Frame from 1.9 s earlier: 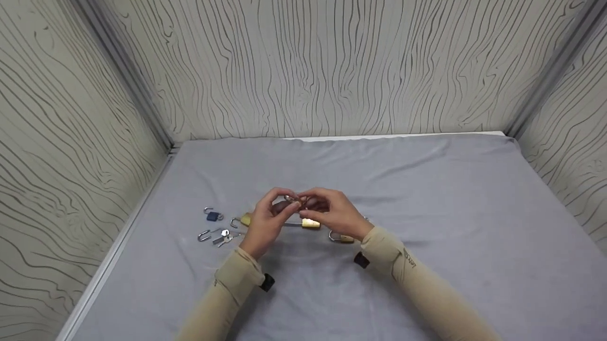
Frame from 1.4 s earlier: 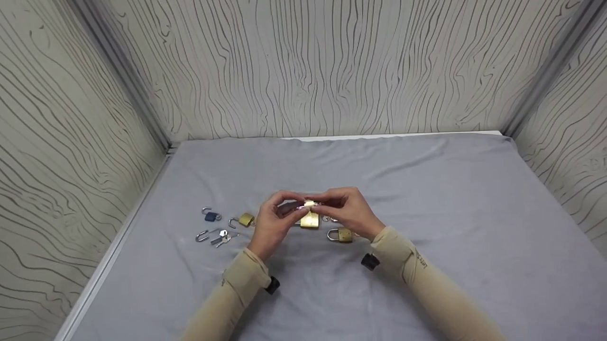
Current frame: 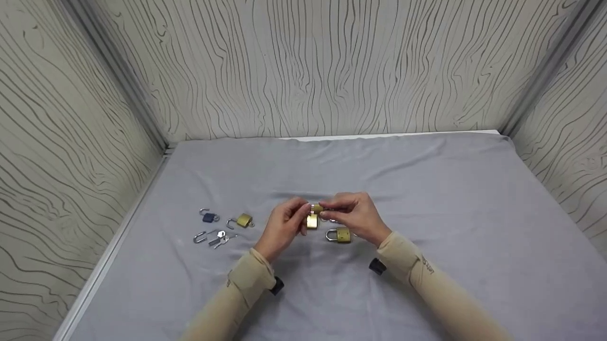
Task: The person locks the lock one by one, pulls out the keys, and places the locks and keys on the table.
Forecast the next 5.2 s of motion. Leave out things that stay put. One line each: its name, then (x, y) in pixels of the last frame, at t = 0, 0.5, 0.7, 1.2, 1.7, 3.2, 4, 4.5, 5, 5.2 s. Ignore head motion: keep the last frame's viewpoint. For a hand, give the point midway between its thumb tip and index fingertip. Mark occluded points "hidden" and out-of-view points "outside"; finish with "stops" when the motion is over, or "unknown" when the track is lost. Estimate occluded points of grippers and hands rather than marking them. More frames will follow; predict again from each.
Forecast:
small brass padlock: (317, 207) (320, 210) (321, 211) (308, 211) (300, 217) (307, 239) stops
small brass padlock's key: hidden hidden hidden (327, 211) (317, 228) hidden hidden (319, 237) stops
medium brass padlock: (244, 220) (244, 220) (244, 220) (244, 220) (244, 220) (244, 220) (248, 221) (271, 203) (301, 206) (301, 208)
medium brass padlock's key: (251, 224) (251, 224) (251, 224) (251, 224) (251, 224) (251, 224) (252, 226) (268, 219) (290, 211) (291, 214)
left hand: (320, 218) (331, 221) (332, 221) (316, 222) (311, 231) (300, 236) (254, 227) (285, 211) (310, 213) (312, 214)
right hand: (328, 218) (332, 218) (335, 219) (335, 218) (324, 238) (314, 245) (290, 235) (297, 219) (318, 214) (322, 217)

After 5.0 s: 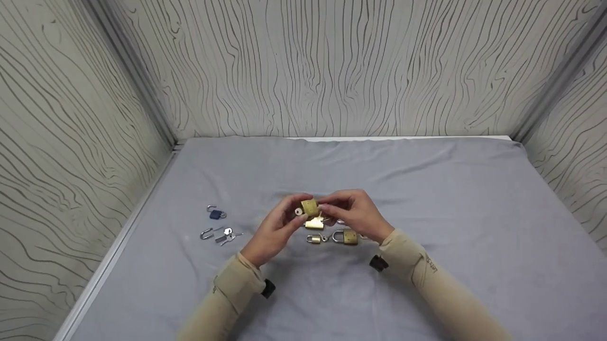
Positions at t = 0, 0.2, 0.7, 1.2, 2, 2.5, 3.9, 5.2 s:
medium brass padlock: (309, 207) (309, 209) (308, 206) (315, 208) (321, 207) (325, 208) (321, 211) (292, 232)
medium brass padlock's key: (299, 211) (299, 215) (297, 209) (304, 209) (312, 209) (317, 209) (269, 220) hidden
left hand: (318, 214) (320, 215) (319, 213) (324, 215) (331, 215) (326, 217) (292, 229) (298, 242)
right hand: (325, 215) (329, 219) (329, 227) (336, 222) (332, 218) (336, 216) (332, 220) (309, 238)

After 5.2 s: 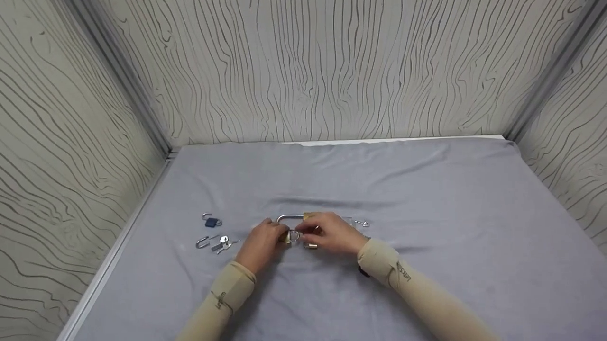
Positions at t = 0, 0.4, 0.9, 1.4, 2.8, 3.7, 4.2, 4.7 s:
gray steel padlock: (216, 248) (216, 248) (218, 245) (219, 242) (313, 214) (320, 211) (325, 214) (326, 217)
bunch of silver keys: (225, 242) (225, 242) (226, 242) (228, 242) (314, 218) stops
left hand: (295, 248) (296, 252) (264, 246) (232, 251) (322, 222) (327, 217) (326, 222) (333, 222)
right hand: (306, 243) (309, 242) (305, 234) (281, 239) (315, 229) (331, 222) (340, 215) (341, 214)

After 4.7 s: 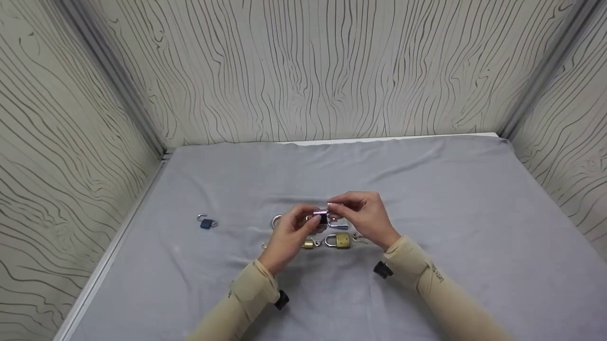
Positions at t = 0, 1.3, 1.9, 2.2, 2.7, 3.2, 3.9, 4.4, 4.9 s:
gray steel padlock: (321, 217) (321, 217) (326, 215) (329, 214) (328, 218) (336, 217) (345, 214) (337, 212) (324, 213)
bunch of silver keys: (310, 218) hidden (314, 220) (319, 223) (315, 228) (316, 226) (314, 224) (263, 212) (252, 222)
left hand: (328, 222) (328, 223) (330, 225) (328, 227) (327, 230) (325, 230) (322, 226) (273, 214) (256, 226)
right hand: (336, 213) (334, 226) (335, 225) (338, 225) (336, 227) (345, 225) (353, 224) (345, 222) (331, 222)

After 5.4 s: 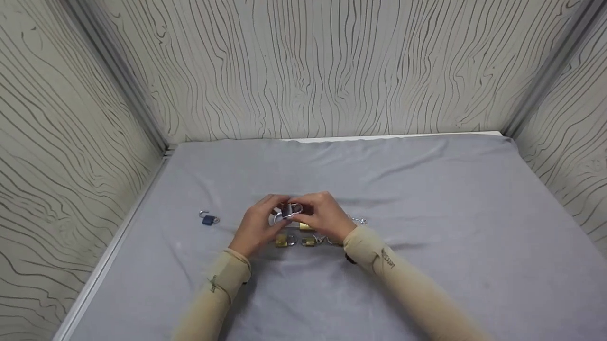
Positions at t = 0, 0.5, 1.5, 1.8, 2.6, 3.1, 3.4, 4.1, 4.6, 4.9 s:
gray steel padlock: (285, 211) (268, 216) (258, 226) stops
blue padlock: (208, 220) (208, 220) (208, 220) (210, 217) (217, 207) (300, 203) (309, 204) (310, 202) (319, 205) (317, 209)
blue padlock's small key: (216, 221) (216, 221) (216, 221) hidden hidden hidden hidden hidden (328, 209) (326, 213)
left hand: (299, 217) (280, 225) (269, 233) (235, 222) (229, 218) (311, 211) (319, 207) (322, 209) (320, 213) (318, 216)
right hand: (295, 219) (290, 221) (301, 225) (302, 224) (308, 219) (313, 222) (316, 221) (323, 217) (330, 217) (329, 222)

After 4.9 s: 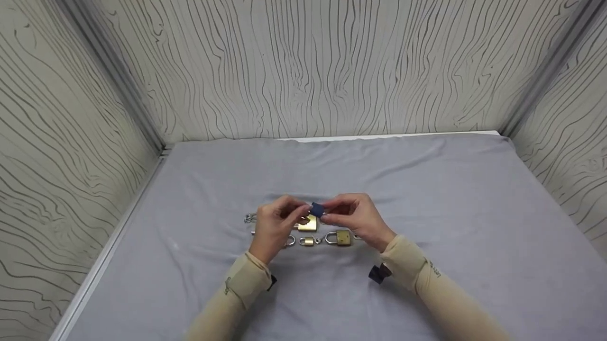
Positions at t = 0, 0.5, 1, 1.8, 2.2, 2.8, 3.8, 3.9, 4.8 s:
blue padlock's small key: (325, 213) hidden hidden hidden hidden hidden (342, 208) (358, 201) (387, 218)
left hand: (317, 216) (322, 218) (319, 226) (323, 227) (319, 224) (326, 228) (330, 221) (324, 218) (332, 224)
right hand: (328, 222) (328, 220) (330, 223) (331, 224) (333, 225) (335, 227) (351, 217) (362, 211) (396, 216)

